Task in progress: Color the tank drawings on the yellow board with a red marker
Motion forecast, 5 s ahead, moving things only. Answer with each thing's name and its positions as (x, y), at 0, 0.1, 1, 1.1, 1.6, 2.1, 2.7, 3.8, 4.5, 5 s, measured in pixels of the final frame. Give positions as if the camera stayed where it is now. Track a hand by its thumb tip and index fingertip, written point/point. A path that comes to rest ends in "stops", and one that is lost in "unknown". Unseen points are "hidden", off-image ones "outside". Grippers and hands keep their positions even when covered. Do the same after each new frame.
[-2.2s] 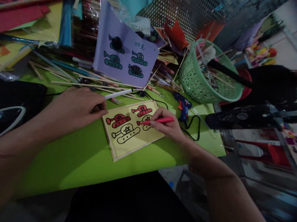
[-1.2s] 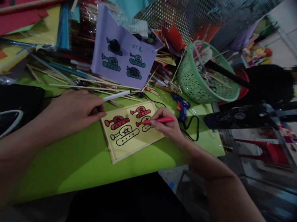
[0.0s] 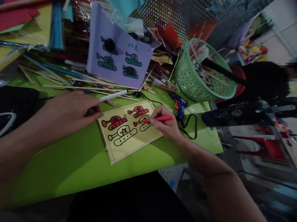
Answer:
right hand: (146, 119)/(152, 119) (145, 120)/(151, 120) (146, 120)/(152, 120) (146, 120)/(152, 121) (145, 122)/(150, 122) (145, 121)/(152, 120) (146, 119)/(152, 119) (146, 119)/(152, 119) (149, 117)/(154, 118) (151, 115)/(155, 116)

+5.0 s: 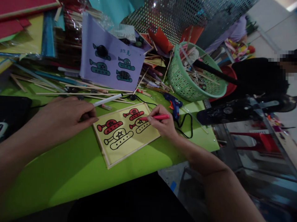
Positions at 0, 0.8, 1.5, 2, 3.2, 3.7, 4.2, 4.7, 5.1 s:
right hand: (146, 118)/(150, 118) (149, 115)/(154, 117) (151, 115)/(155, 117) (153, 116)/(157, 118) (148, 117)/(151, 117) (144, 120)/(149, 121) (143, 122)/(148, 124) (143, 121)/(148, 122) (145, 118)/(149, 120)

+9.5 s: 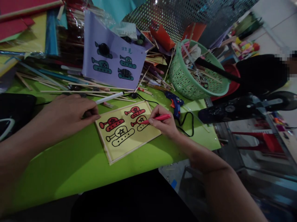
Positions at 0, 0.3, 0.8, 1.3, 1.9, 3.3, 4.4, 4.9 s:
red marker: (157, 119) (158, 119) (158, 118) (158, 118) (160, 116) stops
right hand: (147, 119)/(152, 121) (148, 119)/(153, 121) (150, 118)/(155, 119) (148, 119)/(153, 120) (151, 116)/(156, 118) (154, 113)/(157, 115) stops

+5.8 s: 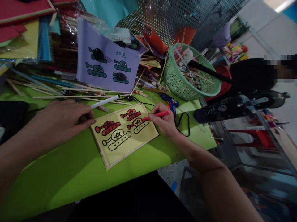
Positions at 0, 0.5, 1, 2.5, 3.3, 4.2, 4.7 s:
red marker: (156, 116) (155, 116) (153, 117) (150, 121) stops
right hand: (148, 115)/(152, 117) (146, 115)/(151, 116) (145, 116)/(149, 117) (140, 121)/(146, 122) stops

